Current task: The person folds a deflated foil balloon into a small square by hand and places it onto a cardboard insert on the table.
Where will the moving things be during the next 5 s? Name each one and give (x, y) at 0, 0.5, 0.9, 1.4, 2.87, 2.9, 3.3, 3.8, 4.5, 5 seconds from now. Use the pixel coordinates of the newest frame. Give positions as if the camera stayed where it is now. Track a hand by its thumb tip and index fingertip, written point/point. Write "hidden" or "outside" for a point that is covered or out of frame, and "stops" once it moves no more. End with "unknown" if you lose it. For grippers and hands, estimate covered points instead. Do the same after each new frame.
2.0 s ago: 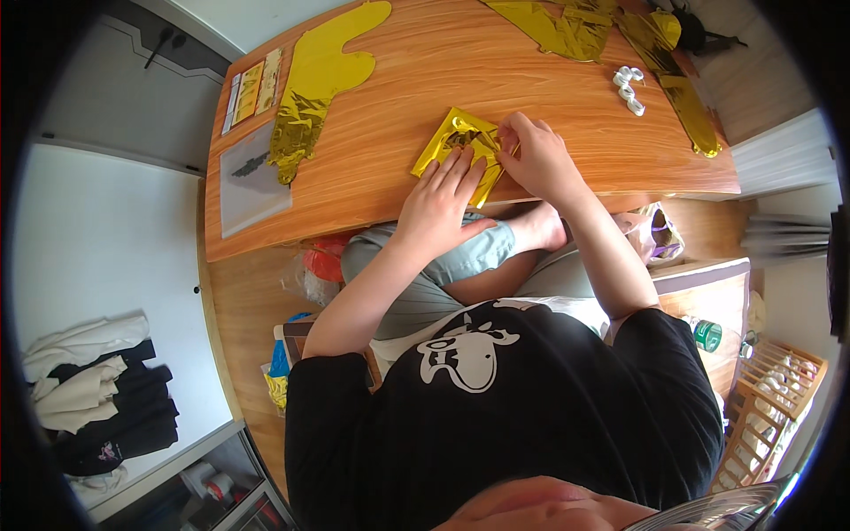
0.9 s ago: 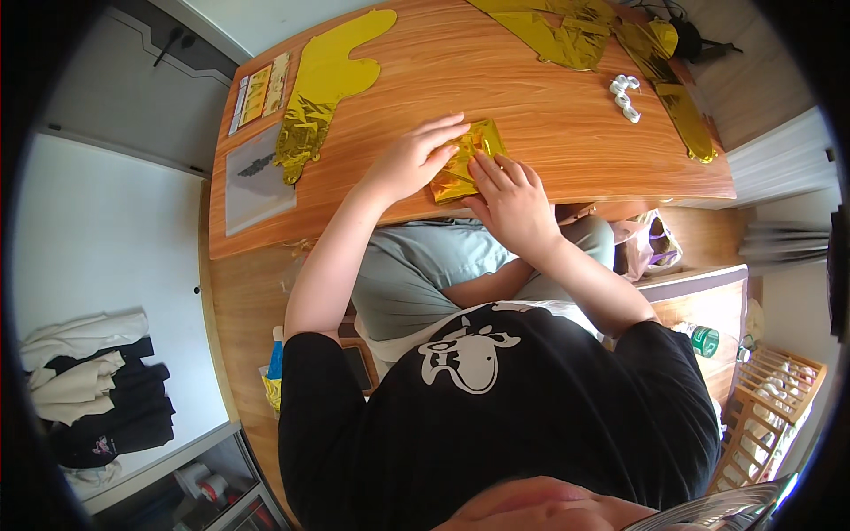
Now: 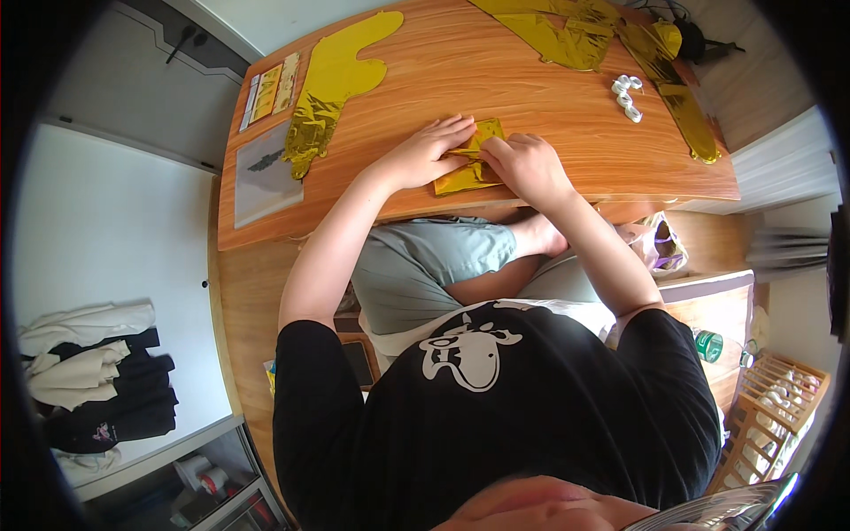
folded gold foil balloon: (473, 158) (473, 163) (474, 155) (470, 139) (490, 157) stops
left hand: (465, 163)/(475, 126) (482, 158)/(493, 121) (488, 138)/(494, 117) (462, 103)/(472, 120) (488, 157)/(497, 121) stops
right hand: (486, 158)/(494, 152) (487, 151)/(493, 145) (510, 145)/(523, 135) (506, 146)/(502, 127) (523, 161)/(526, 153) (523, 163)/(525, 154) (527, 170)/(525, 160) (534, 164)/(533, 155) (524, 185)/(522, 160) (528, 141)/(520, 128)

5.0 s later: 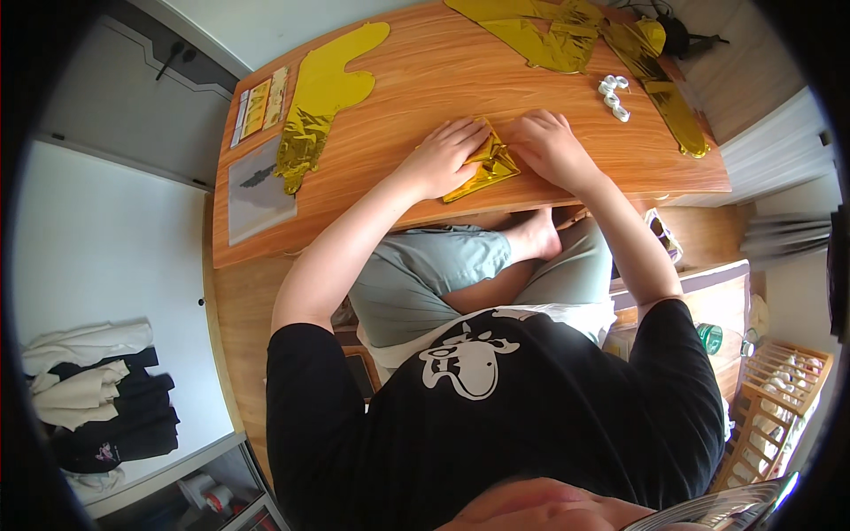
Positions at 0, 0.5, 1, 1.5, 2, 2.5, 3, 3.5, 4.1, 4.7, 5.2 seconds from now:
folded gold foil balloon: (483, 161) (477, 160) (464, 154) (462, 152) (463, 149) (471, 150) (462, 150) stops
left hand: (474, 162)/(486, 125) (479, 161)/(471, 97) (432, 151)/(412, 138) (435, 135)/(414, 112) (440, 130)/(412, 112) (456, 141)/(444, 115) (449, 146)/(413, 100) (431, 168)/(408, 130) (431, 162)/(419, 129) (420, 177)/(413, 144) (430, 167)/(425, 135)
right hand: (518, 146)/(510, 133) (497, 154)/(484, 141) (495, 149)/(488, 136) (492, 136)/(496, 130) (490, 133)/(497, 129) (488, 133)/(498, 128) (483, 152)/(480, 140) (481, 147)/(480, 137) (481, 145)/(483, 136) unknown

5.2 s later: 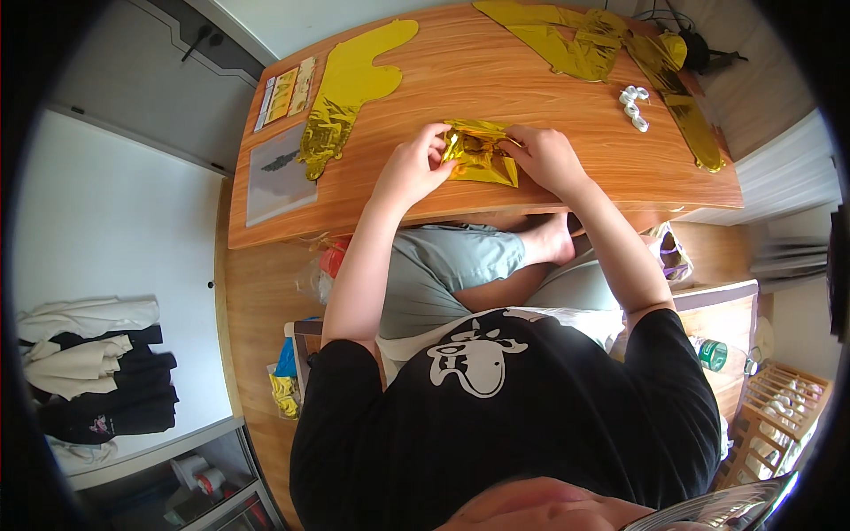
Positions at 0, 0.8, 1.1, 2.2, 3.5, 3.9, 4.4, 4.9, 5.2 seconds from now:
folded gold foil balloon: (479, 151) (480, 152) (480, 152) (471, 161) (465, 159) (466, 159) (472, 169) (482, 160) (482, 161)
left hand: (451, 164)/(448, 132) (457, 158)/(460, 152) (450, 155)/(450, 144) (450, 174)/(442, 165) (451, 207)/(433, 185) (448, 203)/(437, 178) (459, 179)/(457, 136) (458, 176)/(460, 146) (456, 179)/(455, 153)
right hand: (504, 145)/(507, 138) (504, 156)/(500, 141) (501, 168)/(493, 147) (465, 168)/(453, 158) (469, 171)/(453, 165) (467, 173)/(454, 166) (466, 178)/(459, 152) (518, 168)/(523, 159) (518, 172)/(521, 163)

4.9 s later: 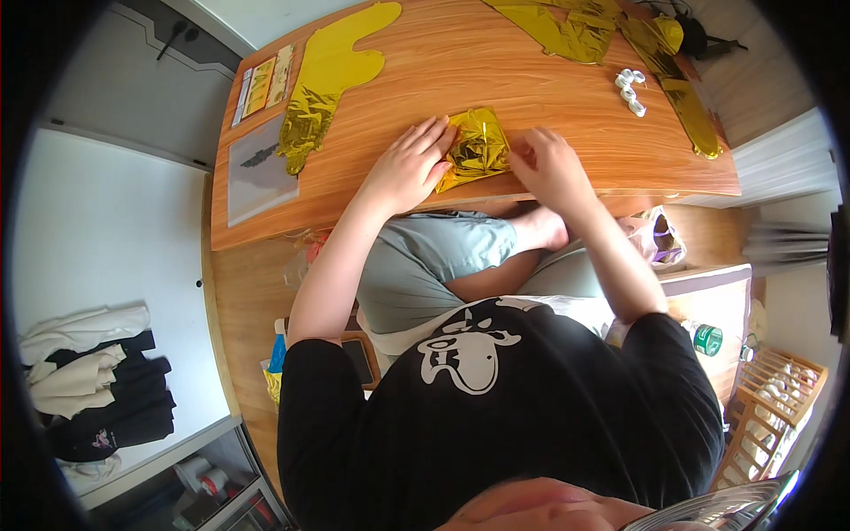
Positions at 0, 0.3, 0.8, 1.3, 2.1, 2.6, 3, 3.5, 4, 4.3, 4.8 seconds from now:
folded gold foil balloon: (473, 146) (473, 147) (471, 148) (470, 149) (579, 171) (638, 172) (649, 175) (689, 217) (677, 210) (634, 181) (518, 121)
cardboard insert: (263, 85) (263, 85) (263, 85) (263, 85) (258, 85) (269, 79) (432, 101) (514, 116) (494, 129) stops
small white ribbon roll: (637, 109) (637, 109) (637, 109) (637, 109) (637, 109) (637, 109) (637, 109) (637, 109) (615, 112) (520, 118) hidden
left hand: (448, 163)/(449, 131) (446, 166)/(444, 139) (448, 167)/(449, 138) (448, 171)/(454, 138) (292, 84)/(273, 86) (259, 73)/(258, 65) (356, 100)/(353, 87) (532, 106)/(535, 85) (606, 111)/(604, 104) (502, 127)/(502, 98) (476, 181)/(452, 112)
right hand: (512, 154)/(517, 144) (511, 158)/(514, 148) (511, 173)/(506, 155) (484, 200)/(475, 157) (600, 194)/(599, 179) (645, 195)/(643, 186) (656, 200)/(650, 188) (687, 236)/(686, 226) (677, 233)/(677, 221) (643, 204)/(644, 191) (543, 131)/(549, 108)

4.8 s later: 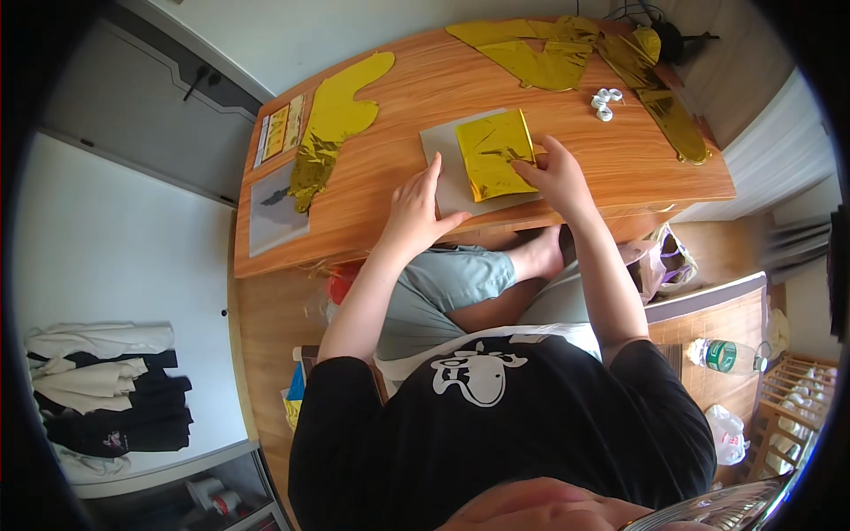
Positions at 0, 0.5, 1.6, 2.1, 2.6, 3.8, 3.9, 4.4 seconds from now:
folded gold foil balloon: (497, 155) (489, 163) (493, 169) (488, 170) (483, 168) stops
left hand: (463, 216)/(436, 154) (478, 185)/(458, 135) (481, 213)/(492, 167) (481, 213)/(491, 168) (481, 215)/(468, 150) (469, 141)/(472, 139) (466, 135)/(468, 138) (465, 133)/(468, 139)
right hand: (519, 163)/(526, 140) (509, 169)/(517, 137) (530, 197)/(494, 138) (492, 181)/(486, 130) (473, 201)/(480, 140) unknown

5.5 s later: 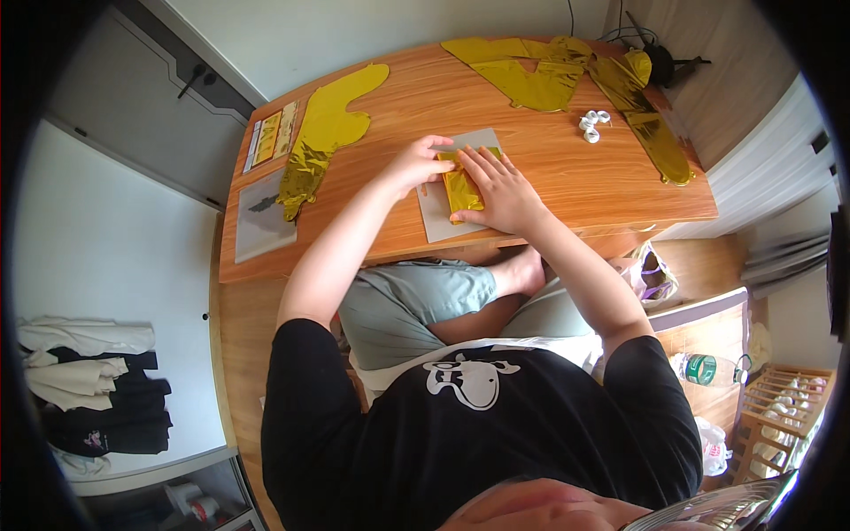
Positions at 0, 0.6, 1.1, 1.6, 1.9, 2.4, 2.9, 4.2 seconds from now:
folded gold foil balloon: (471, 179) (467, 183) (474, 190) (449, 186) stops
left hand: (453, 162)/(450, 147) (474, 226)/(437, 175) (453, 236)/(446, 184) (448, 179)/(443, 157) (459, 193)/(458, 159) (458, 198)/(460, 160) (453, 187)/(447, 141) (456, 187)/(464, 153)
right hand: (449, 219)/(461, 151) (457, 204)/(465, 158) (495, 195)/(481, 161) (447, 229)/(473, 193) (454, 245)/(464, 226) (492, 187)/(486, 169) (478, 189)/(483, 168) (472, 167)/(469, 168)

